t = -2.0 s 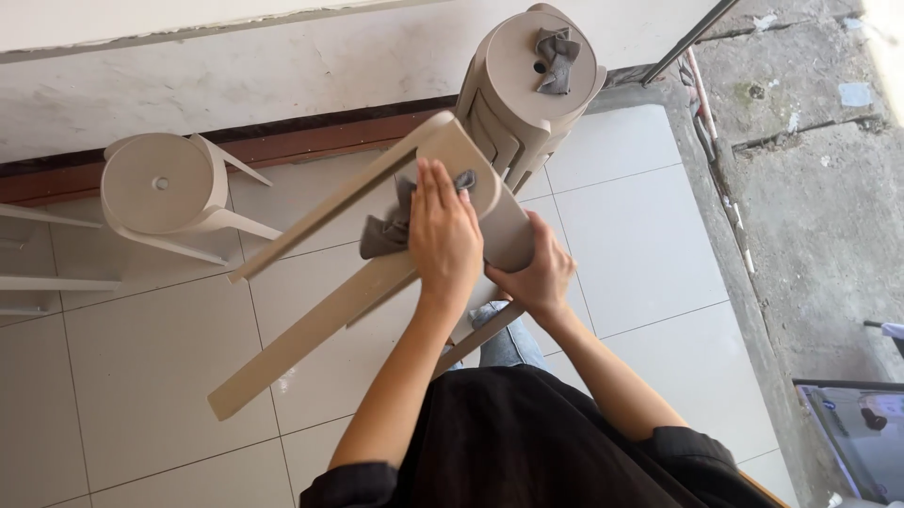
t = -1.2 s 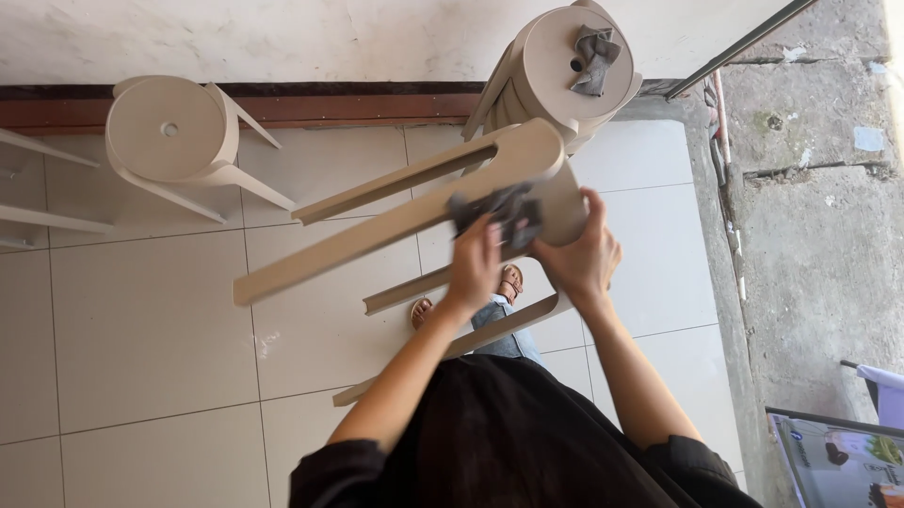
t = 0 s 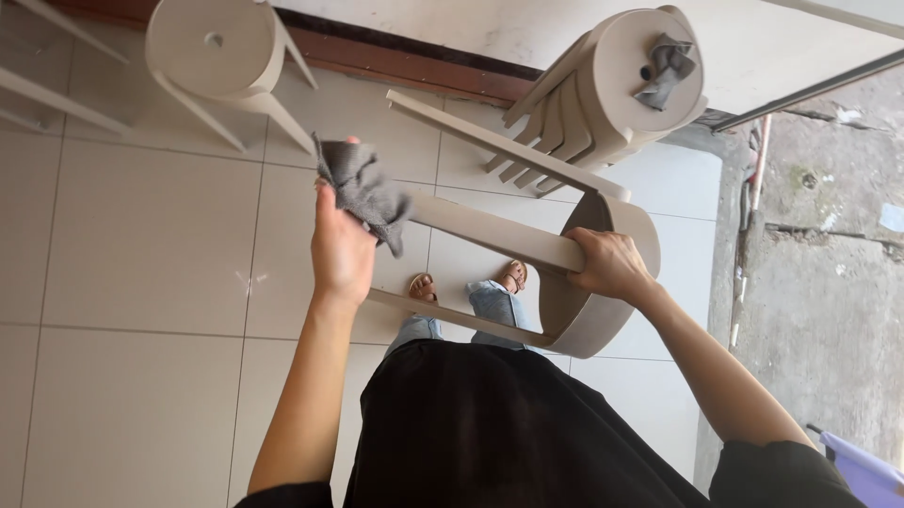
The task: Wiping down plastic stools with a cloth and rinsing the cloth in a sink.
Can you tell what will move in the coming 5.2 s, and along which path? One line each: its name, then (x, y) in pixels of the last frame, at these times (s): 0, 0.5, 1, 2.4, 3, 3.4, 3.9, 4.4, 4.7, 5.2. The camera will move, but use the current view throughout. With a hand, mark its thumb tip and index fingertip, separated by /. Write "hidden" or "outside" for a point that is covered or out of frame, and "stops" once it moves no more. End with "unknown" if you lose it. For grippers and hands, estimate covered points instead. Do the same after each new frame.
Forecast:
beige plastic stool: (516, 240) (512, 222) (560, 250) (530, 254) (530, 253) (544, 258) (547, 259) (508, 243) (516, 256) (533, 247)
dark gray cloth: (363, 190) (516, 231) (387, 205) (466, 220) (432, 224) (359, 234) (365, 259) (510, 273) (487, 278) (342, 227)
left hand: (339, 183)/(368, 152) (568, 267)/(564, 236) (440, 217)/(441, 200) (449, 243)/(514, 257) (471, 235)/(458, 210) (373, 184)/(339, 221) (388, 220)/(369, 250) (543, 240)/(524, 266) (500, 248)/(487, 263) (345, 211)/(337, 202)
right hand: (574, 272)/(568, 244) (564, 267)/(574, 248) (608, 283)/(604, 255) (585, 299)/(588, 267) (590, 308)/(594, 269) (612, 308)/(610, 281) (608, 287)/(602, 265) (568, 290)/(570, 268) (561, 288)/(564, 268) (602, 286)/(600, 260)

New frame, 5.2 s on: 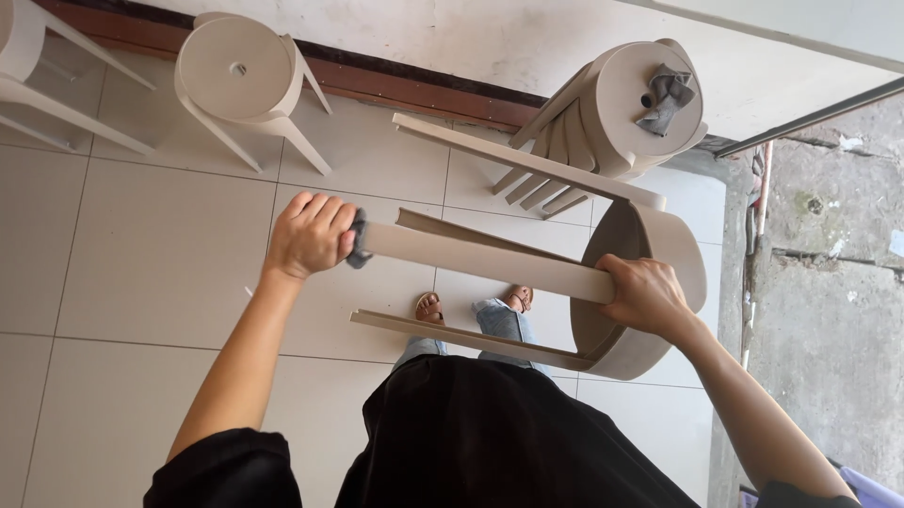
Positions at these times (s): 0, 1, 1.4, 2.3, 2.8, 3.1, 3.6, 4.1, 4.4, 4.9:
beige plastic stool: (537, 261) (547, 237) (541, 233) (494, 205) (500, 194) (475, 207) (462, 267) (456, 248) (466, 239) (473, 207)
dark gray cloth: (353, 237) (66, 142) (388, 167) (518, 271) (438, 288) (492, 282) (444, 245) (557, 197) (612, 134) (634, 97)
light gray cloth: (665, 99) (665, 99) (665, 99) (665, 99) (665, 99) (665, 99) (665, 99) (665, 99) (665, 99) (672, 131)
left hand: (357, 222)/(349, 214) (60, 151)/(96, 155) (388, 175)/(389, 158) (502, 301)/(511, 275) (445, 302)/(444, 271) (481, 281)/(486, 258) (413, 262)/(431, 266) (434, 219)/(455, 235) (420, 212)/(416, 224) (426, 210)/(449, 214)
right hand: (604, 301)/(602, 275) (619, 283)/(626, 249) (590, 274)/(605, 244) (531, 212)/(525, 218) (543, 201)/(532, 215) (497, 206)/(496, 219) (462, 261)/(453, 239) (552, 199)/(545, 181) (621, 117)/(615, 111) (680, 127)/(678, 124)

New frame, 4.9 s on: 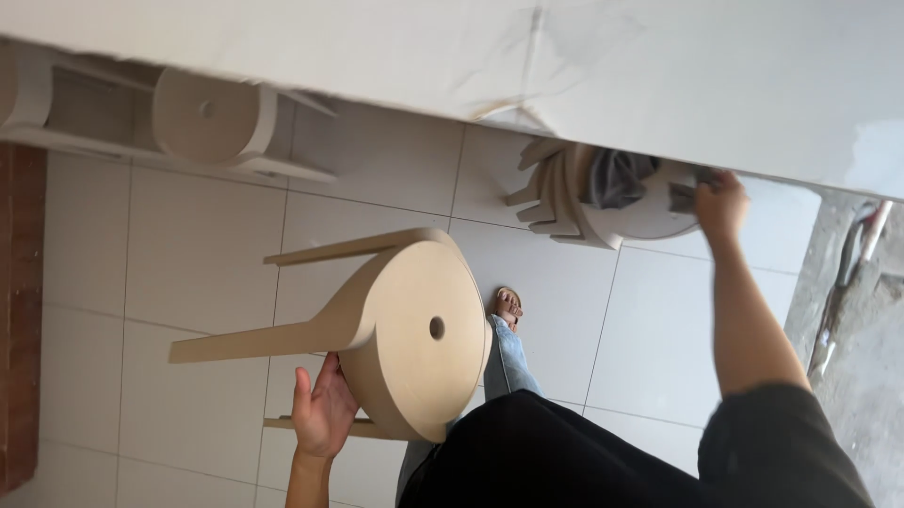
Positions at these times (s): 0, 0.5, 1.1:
beige plastic stool: (374, 336) (318, 374) outside
light gray cloth: (689, 193) (261, 419) (165, 423)
left hand: (297, 365)/(353, 335) (181, 437)/(255, 361) (114, 502)/(198, 435)
right hand: (704, 187)/(705, 180) (308, 453)/(304, 404) (236, 437)/(240, 363)

